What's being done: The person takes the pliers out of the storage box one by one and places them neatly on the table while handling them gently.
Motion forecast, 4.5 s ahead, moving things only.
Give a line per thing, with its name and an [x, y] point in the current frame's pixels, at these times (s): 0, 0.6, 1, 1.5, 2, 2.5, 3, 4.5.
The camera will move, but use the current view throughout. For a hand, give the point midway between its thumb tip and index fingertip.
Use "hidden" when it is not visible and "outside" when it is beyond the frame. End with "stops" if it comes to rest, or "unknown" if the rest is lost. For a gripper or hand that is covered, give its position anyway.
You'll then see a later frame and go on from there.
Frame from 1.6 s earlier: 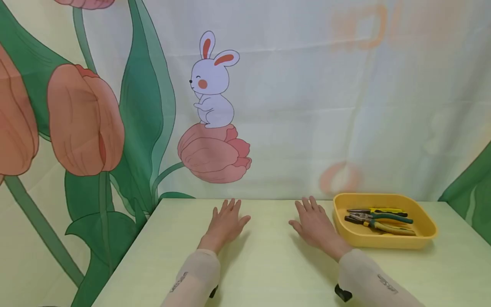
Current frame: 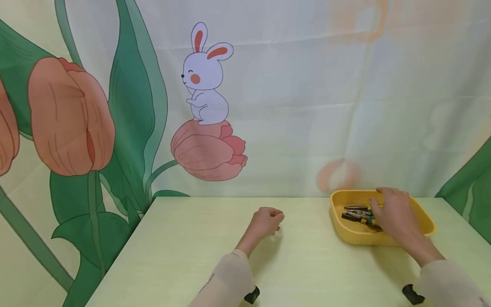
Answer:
yellow plastic storage box: [379, 218] [379, 218] [379, 218] [379, 218] [381, 218] [377, 220] [374, 223] [354, 238]
left hand: [273, 207] [290, 212] [306, 216] [321, 216] [326, 218] [320, 215] [318, 219] [300, 229]
right hand: [353, 190] [384, 196] [401, 203] [404, 209] [406, 214] [404, 218] [399, 226] [383, 233]

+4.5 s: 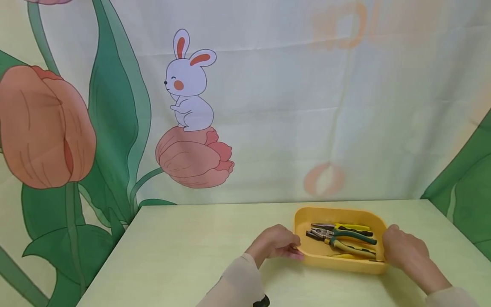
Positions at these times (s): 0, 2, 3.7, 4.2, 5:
yellow plastic storage box: [341, 240] [313, 254] [287, 267] [278, 270] [268, 273]
left hand: [288, 234] [259, 248] [234, 264] [226, 269] [216, 274]
right hand: [369, 234] [340, 253] [317, 275] [311, 275] [304, 276]

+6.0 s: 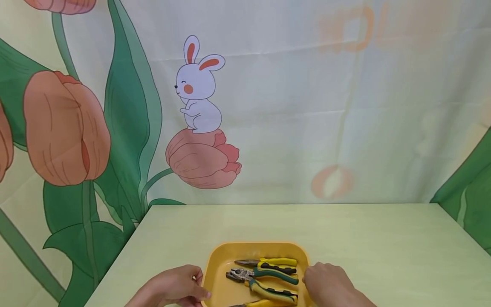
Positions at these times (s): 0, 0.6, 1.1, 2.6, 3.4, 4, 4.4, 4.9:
left hand: [206, 277] [206, 268] stops
right hand: [297, 279] [296, 274] [292, 257] [254, 269] [256, 275] [254, 274] [253, 274] [251, 265]

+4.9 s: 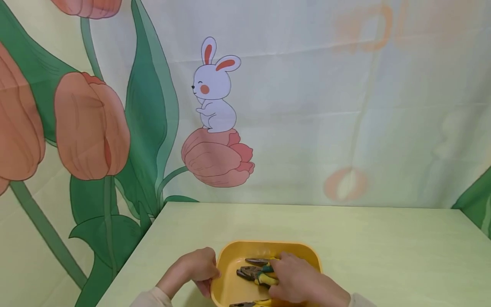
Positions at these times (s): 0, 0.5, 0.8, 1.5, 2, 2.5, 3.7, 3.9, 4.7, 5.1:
green and yellow handled pliers: [265, 275] [265, 274] [265, 273] [293, 254] [322, 239] [354, 225] [410, 223] [416, 223] [431, 223] [433, 224]
right hand: [263, 265] [260, 267] [261, 267] [286, 248] [310, 237] [337, 225] [387, 221] [393, 219] [407, 224] [413, 222]

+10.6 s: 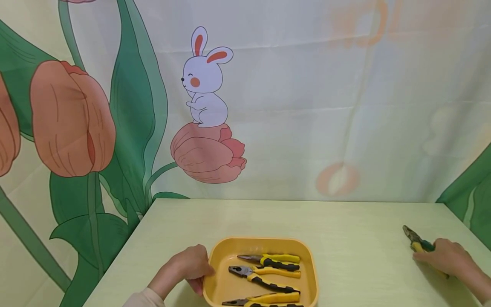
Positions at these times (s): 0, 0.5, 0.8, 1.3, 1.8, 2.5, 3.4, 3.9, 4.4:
right hand: [399, 245] [398, 246] [397, 247] [398, 246] [398, 246] [399, 248] [395, 247] [381, 244] [366, 240]

